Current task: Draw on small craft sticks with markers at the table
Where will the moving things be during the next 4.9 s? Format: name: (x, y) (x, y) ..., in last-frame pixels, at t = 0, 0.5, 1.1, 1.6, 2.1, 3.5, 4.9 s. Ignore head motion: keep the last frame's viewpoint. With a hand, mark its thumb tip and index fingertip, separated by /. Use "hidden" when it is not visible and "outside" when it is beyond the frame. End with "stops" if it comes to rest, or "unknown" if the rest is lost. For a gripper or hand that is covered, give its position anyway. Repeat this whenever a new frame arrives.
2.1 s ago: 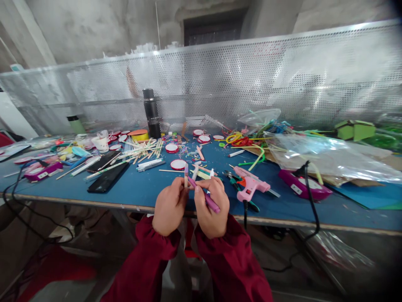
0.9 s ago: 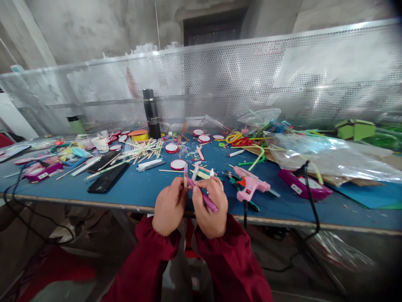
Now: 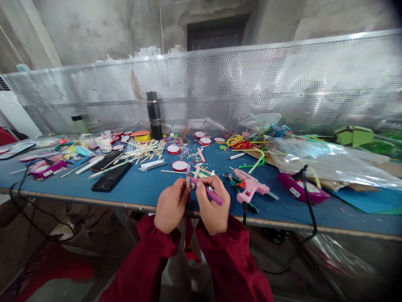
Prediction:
purple marker: (207, 190) (206, 189) (208, 186) (211, 190) (216, 184) (200, 184) (208, 187)
small wooden craft stick with purple tip: (188, 177) (188, 176) (188, 176) (196, 173) (189, 173) (187, 170) (190, 172)
left hand: (189, 187)/(191, 190) (190, 186)/(191, 191) (191, 185)/(191, 192) (194, 186)/(195, 195) (194, 183)/(193, 194) (192, 183)/(195, 181) (195, 181)/(195, 188)
right hand: (201, 182)/(197, 185) (199, 180)/(195, 182) (197, 176)/(194, 180) (198, 179)/(196, 183) (212, 177)/(207, 176) (191, 177)/(190, 172) (201, 178)/(197, 176)

